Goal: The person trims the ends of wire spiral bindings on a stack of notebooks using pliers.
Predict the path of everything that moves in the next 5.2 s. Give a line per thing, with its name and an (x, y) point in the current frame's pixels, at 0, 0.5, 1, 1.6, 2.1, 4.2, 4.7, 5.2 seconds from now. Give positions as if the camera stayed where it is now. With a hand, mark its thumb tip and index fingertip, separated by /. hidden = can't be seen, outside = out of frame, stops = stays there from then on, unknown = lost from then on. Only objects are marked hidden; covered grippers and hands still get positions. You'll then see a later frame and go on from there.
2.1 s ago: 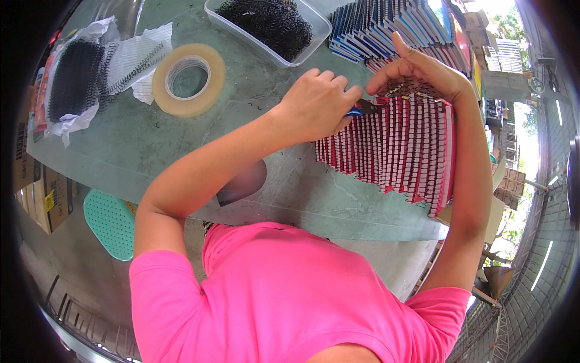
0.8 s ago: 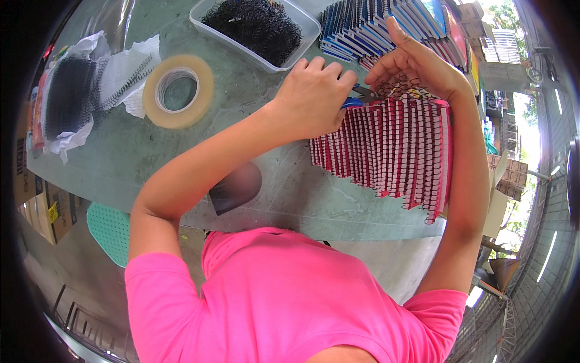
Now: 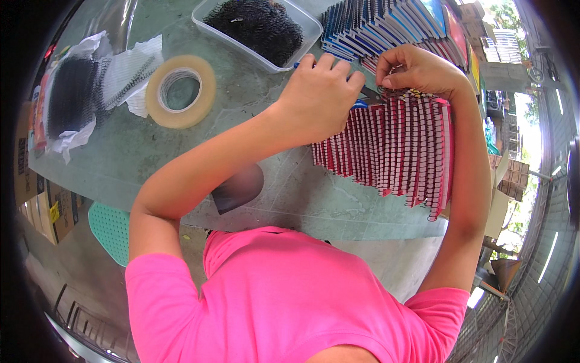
blue-handled cutting pliers: (362, 98) (363, 98) (374, 95) (370, 95) (367, 95) (389, 94) (393, 93) (388, 90)
left hand: (334, 105)/(350, 80) (336, 108)/(348, 85) (344, 101)/(358, 77) (341, 103)/(356, 78) (341, 102)/(361, 77) (365, 97)/(379, 75) (363, 97)/(374, 74) (364, 101)/(374, 73)
right hand: (386, 86)/(378, 84) (389, 86)/(376, 87) (383, 66)/(377, 77) (449, 45)/(427, 53) (417, 96)/(395, 69) (438, 89)/(401, 81) (431, 95)/(394, 77) (434, 81)/(403, 56)

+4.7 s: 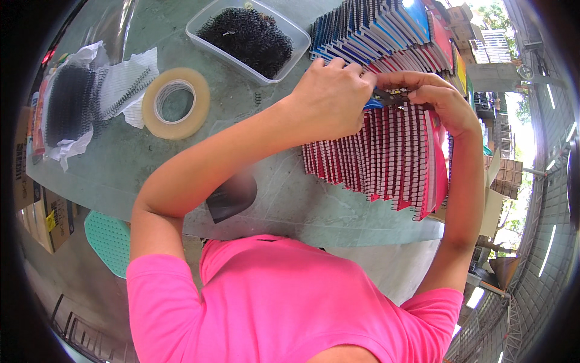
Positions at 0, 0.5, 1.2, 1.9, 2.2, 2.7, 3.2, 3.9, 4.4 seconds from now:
blue-handled cutting pliers: (379, 100) (374, 97) (376, 98) (385, 102) (382, 105) (390, 112) (302, 192) (279, 196) (279, 196)
black spiral wire offcuts: hidden (408, 87) (414, 90) (410, 100) (414, 102) (414, 98) (414, 80) (404, 74) (273, 24)
left hand: (350, 105)/(360, 82) (351, 109)/(360, 82) (356, 110)/(369, 82) (358, 108)/(373, 83) (358, 115)/(367, 92) (368, 120)/(381, 96) (297, 200)/(298, 183) (371, 97)/(373, 90) (251, 38)/(244, 38)
right hand: (415, 99)/(380, 84) (419, 85)/(388, 63) (423, 99)/(392, 71) (417, 112)/(403, 87) (423, 104)/(402, 89) (418, 101)/(404, 82) (422, 87)/(405, 65) (408, 79)/(391, 56) (284, 24)/(269, 22)

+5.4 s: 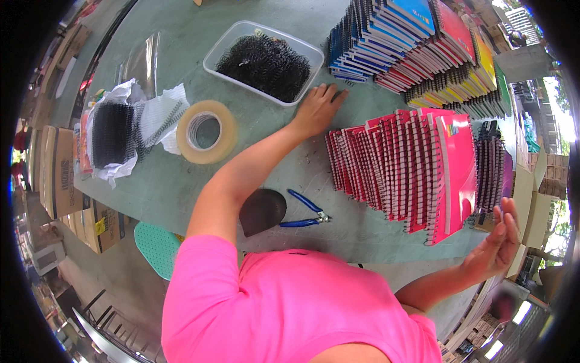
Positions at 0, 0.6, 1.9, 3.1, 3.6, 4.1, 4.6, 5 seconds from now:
blue-handled cutting pliers: (310, 213) (310, 213) (310, 213) (309, 161) (312, 222) (308, 164) (323, 142) (313, 156)
black rounded pouch: (263, 211) (263, 211) (263, 211) (269, 207) (260, 199) (230, 174) stops
left hand: (332, 110)/(342, 92) (307, 114)/(309, 108) (345, 123)/(344, 121) (313, 147)/(316, 160) (311, 208)/(321, 218) (308, 151)/(311, 163) (320, 160)/(311, 158) (311, 140)/(315, 154)
right hand: (502, 227)/(506, 213) (510, 190)/(504, 167) (448, 108)/(434, 106) stops

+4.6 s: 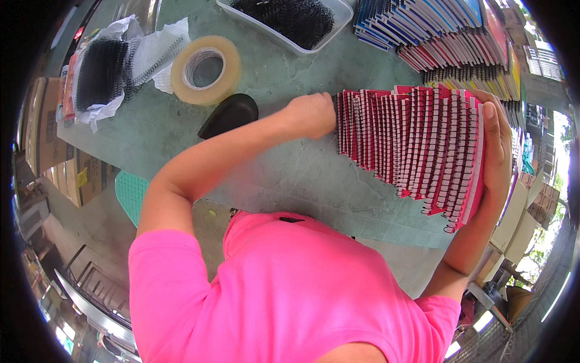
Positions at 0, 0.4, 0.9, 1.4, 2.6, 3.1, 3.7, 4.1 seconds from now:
blue-handled cutting pliers: (333, 102) (321, 114) (339, 103) (326, 113) (339, 106) (328, 121) (334, 127) (334, 127)
left hand: (327, 120)/(317, 116) (323, 97)/(324, 112) (336, 117)/(325, 116) (329, 96)/(331, 113) (336, 113)/(330, 117) (334, 106)/(336, 114) (335, 109)/(344, 127) (334, 110)/(344, 125)

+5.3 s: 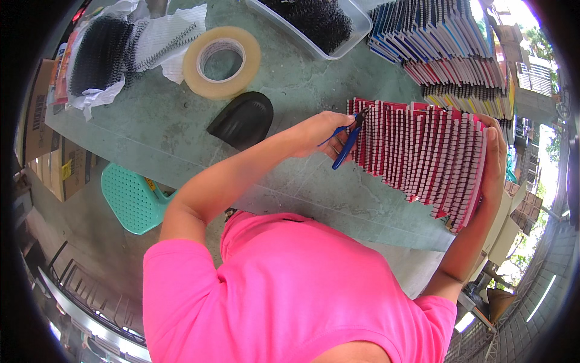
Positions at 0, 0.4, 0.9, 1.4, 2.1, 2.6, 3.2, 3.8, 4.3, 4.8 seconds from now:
blue-handled cutting pliers: (349, 135) (349, 123) (346, 133) (346, 128) (350, 124) (356, 111) (354, 127) (354, 126) (356, 120) (360, 114)
left hand: (351, 120)/(354, 138) (347, 125)/(344, 130) (346, 116)/(354, 133) (353, 112)/(353, 131) (354, 107)/(358, 128) (355, 116)/(351, 118) (359, 116)/(358, 129) (360, 119)/(360, 123) (353, 132)/(356, 106) (352, 125)/(359, 97)
right hand: (492, 125)/(469, 121) (492, 125)/(469, 121) (491, 125)/(468, 120) (492, 126)/(471, 121) (492, 126)/(470, 123) (490, 125)/(471, 121) (491, 126)/(470, 123) (492, 125)/(471, 123) (496, 122)/(473, 117) (440, 58)/(425, 50)

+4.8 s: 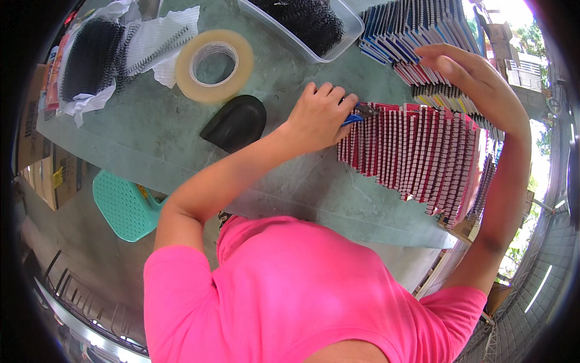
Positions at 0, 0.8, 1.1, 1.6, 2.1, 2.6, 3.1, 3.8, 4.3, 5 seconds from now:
blue-handled cutting pliers: (354, 116) (353, 115) (340, 97) (350, 140) (357, 126) (353, 133) (356, 134) (362, 120) (361, 138) (361, 139)
left hand: (346, 127)/(353, 99) (341, 121)/(346, 105) (339, 107)/(338, 92) (356, 128)/(364, 146) (356, 137)/(347, 133) (361, 122)/(362, 142) (362, 120)/(367, 141) (362, 127)/(349, 115) (368, 124)/(372, 146) (371, 122)/(374, 149)
right hand: (436, 62)/(420, 54) (482, 134)/(474, 114) (480, 134)/(475, 115) (481, 134)/(473, 117) (480, 137)/(482, 113) (468, 152)/(477, 121) stops

